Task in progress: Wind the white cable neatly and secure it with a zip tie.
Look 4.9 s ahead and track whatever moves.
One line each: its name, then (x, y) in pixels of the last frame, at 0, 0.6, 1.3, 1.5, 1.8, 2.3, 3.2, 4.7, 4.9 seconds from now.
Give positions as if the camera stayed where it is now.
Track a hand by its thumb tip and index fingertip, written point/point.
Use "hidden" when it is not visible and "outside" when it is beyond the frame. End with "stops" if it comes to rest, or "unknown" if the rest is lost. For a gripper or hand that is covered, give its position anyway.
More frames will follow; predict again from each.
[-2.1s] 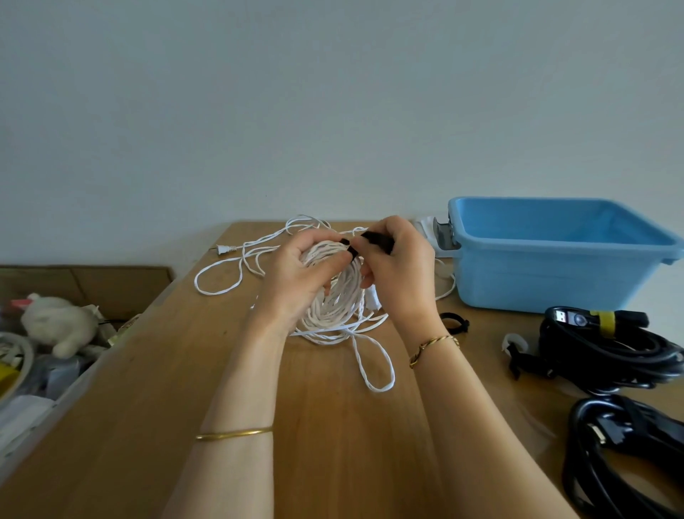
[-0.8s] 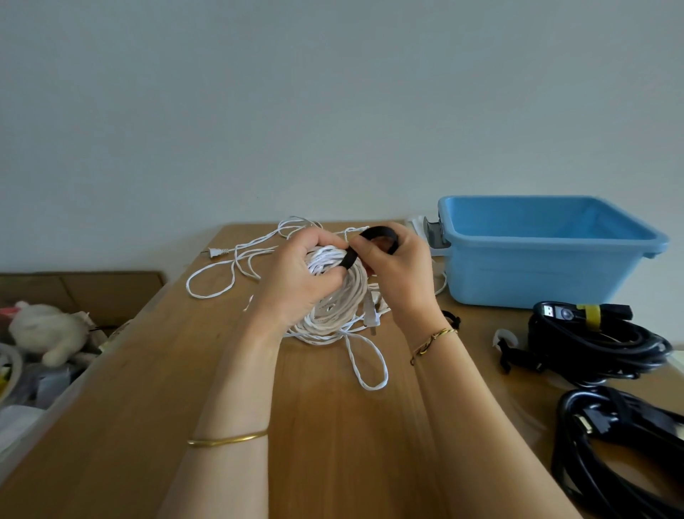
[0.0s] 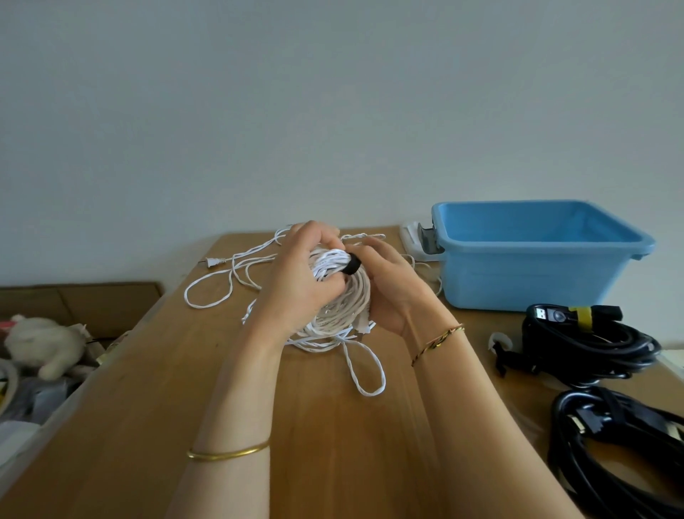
large white cable coil: (341, 299) (344, 306) (341, 301) (348, 301) (341, 298) (352, 300) (384, 300) (535, 308) (577, 306)
black cable tie strap: (352, 264) (355, 268) (355, 256) (365, 255) (351, 248) (362, 257) (406, 270) hidden (582, 287)
left hand: (340, 276)/(343, 250) (352, 275)/(349, 256) (346, 285)/(358, 259) (363, 278)/(363, 258) (350, 268)/(348, 251) (360, 272)/(368, 248) (409, 273)/(392, 248) (464, 319)/(462, 305) (386, 303)/(371, 295)
right hand: (340, 244)/(347, 243) (350, 241)/(362, 236) (355, 234)/(355, 244) (366, 238)/(363, 247) (379, 222)/(351, 243) (358, 239)/(359, 244) (391, 253)/(392, 239) (569, 258)/(550, 248) (497, 261)/(477, 259)

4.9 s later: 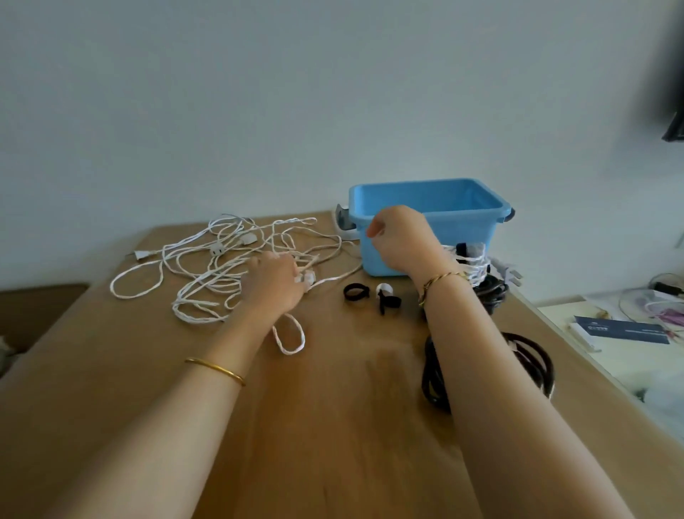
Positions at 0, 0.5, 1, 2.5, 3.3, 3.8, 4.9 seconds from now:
twisted white cable with plug: (219, 297) (197, 303) (204, 271) (181, 248) (185, 242) (140, 235) (140, 230)
left hand: (305, 276)/(293, 271) (218, 290)/(221, 295) (207, 245)/(205, 248) (167, 190)/(170, 176) (197, 219)/(227, 240) (125, 195)/(126, 175) (127, 200)/(155, 187)
right hand: (385, 229)/(373, 230) (299, 286)/(296, 280) (237, 226)/(225, 261) (213, 267)/(201, 280) (232, 209)/(222, 207) (178, 286)/(165, 293) (221, 222)/(203, 243)

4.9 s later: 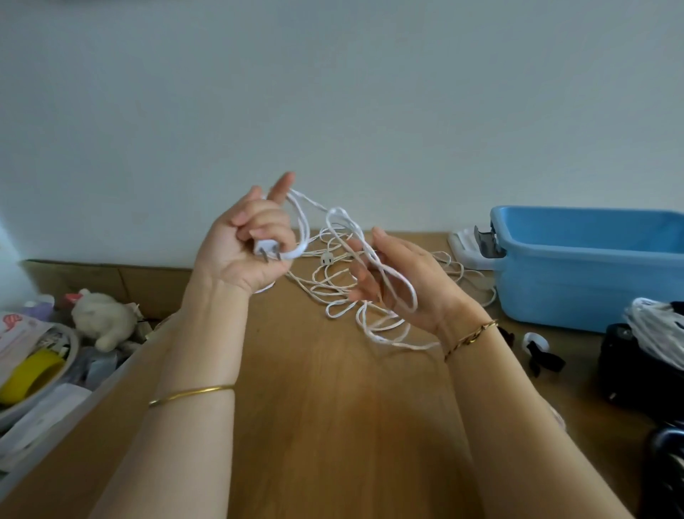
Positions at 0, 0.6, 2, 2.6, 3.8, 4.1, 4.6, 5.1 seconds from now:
twisted white cable with plug: (299, 227) (232, 244) (299, 256) (311, 255) (295, 202) (334, 234) (268, 212) (320, 216)
left hand: (281, 194)/(310, 183) (191, 217)/(200, 215) (310, 224)/(334, 254) (320, 222)/(350, 250) (300, 213)/(306, 228) (352, 229)/(361, 256) (244, 169)/(273, 161) (347, 223)/(327, 238)
right hand: (366, 230)/(344, 250) (331, 290)/(327, 304) (375, 250)/(366, 209) (356, 229)/(350, 240) (357, 234)/(360, 240) (366, 219)/(360, 218) (347, 297)/(329, 296) (373, 230)/(354, 236)

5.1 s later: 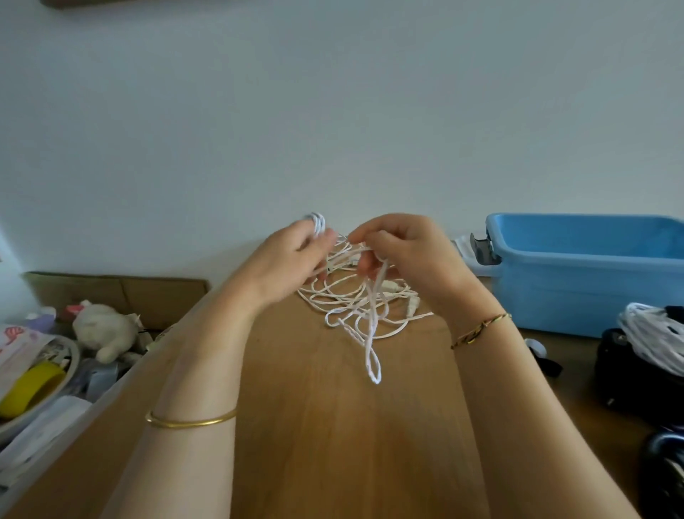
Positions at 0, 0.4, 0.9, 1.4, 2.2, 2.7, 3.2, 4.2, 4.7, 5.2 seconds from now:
twisted white cable with plug: (317, 227) (280, 215) (231, 193) (285, 221) (299, 224) (241, 226) (308, 219) (286, 235) (286, 200) (316, 261)
left hand: (343, 233)/(324, 248) (290, 214)/(280, 237) (243, 194)/(251, 208) (292, 223)/(288, 253) (285, 183)/(309, 175) (224, 193)/(225, 196) (325, 221)/(325, 243) (271, 202)/(294, 193) (305, 213)/(310, 220) (328, 277)/(313, 288)
right hand: (369, 240)/(351, 246) (387, 250)/(370, 255) (395, 279)/(383, 291) (364, 213)/(348, 222) (349, 238)/(337, 256) (322, 284)/(327, 304) (342, 258)/(343, 266) (335, 277)/(327, 293) (341, 297)/(324, 298) (373, 239)/(372, 230)

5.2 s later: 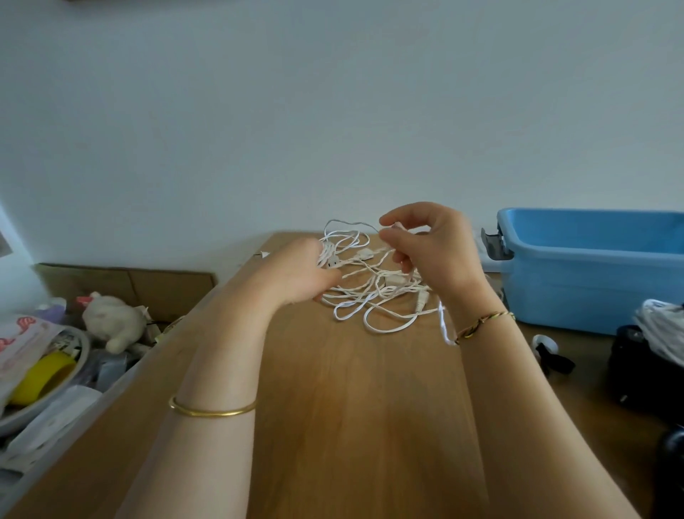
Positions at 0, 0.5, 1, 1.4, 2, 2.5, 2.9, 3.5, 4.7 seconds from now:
twisted white cable with plug: (327, 254) (318, 258) (285, 234) (282, 236) (304, 231) (252, 216) (298, 212) (318, 271) (292, 234)
left hand: (338, 270)/(323, 281) (323, 219)/(333, 237) (272, 192)/(281, 206) (278, 193)/(285, 215) (302, 192)/(317, 198) (242, 192)/(245, 191) (312, 233)/(314, 224) (335, 237)/(344, 260) (277, 194)/(299, 197)
right hand: (385, 232)/(383, 223) (361, 239)/(366, 243) (416, 244)/(411, 251) (408, 267)/(405, 283) (362, 254)/(353, 260) (318, 291)/(317, 307) (365, 234)/(365, 254) (375, 225)/(377, 250) (341, 272)/(332, 294)

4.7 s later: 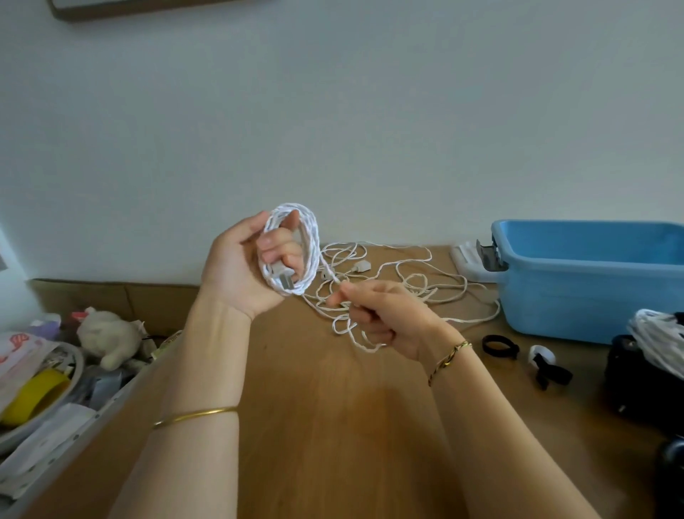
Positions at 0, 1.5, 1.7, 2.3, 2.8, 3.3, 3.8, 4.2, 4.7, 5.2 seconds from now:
twisted white cable with plug: (291, 249) (301, 243) (284, 240) (292, 216) (304, 263) (319, 283) (312, 282) (320, 285) (289, 233) (276, 228)
left hand: (276, 210)/(297, 214) (295, 208)/(331, 211) (264, 206)/(275, 200) (308, 225)/(301, 222) (313, 279)/(316, 264) (342, 266)/(343, 291) (344, 267)/(339, 293) (338, 248)/(360, 293) (268, 192)/(300, 197) (281, 212)/(294, 223)
right hand: (339, 286)/(331, 308) (350, 274)/(345, 293) (344, 277)/(332, 295) (358, 277)/(354, 294) (456, 217)/(439, 227) (440, 267)/(424, 275) (356, 264)/(361, 258) (365, 239)/(369, 272) (352, 270)/(342, 287) (339, 287)/(344, 301)

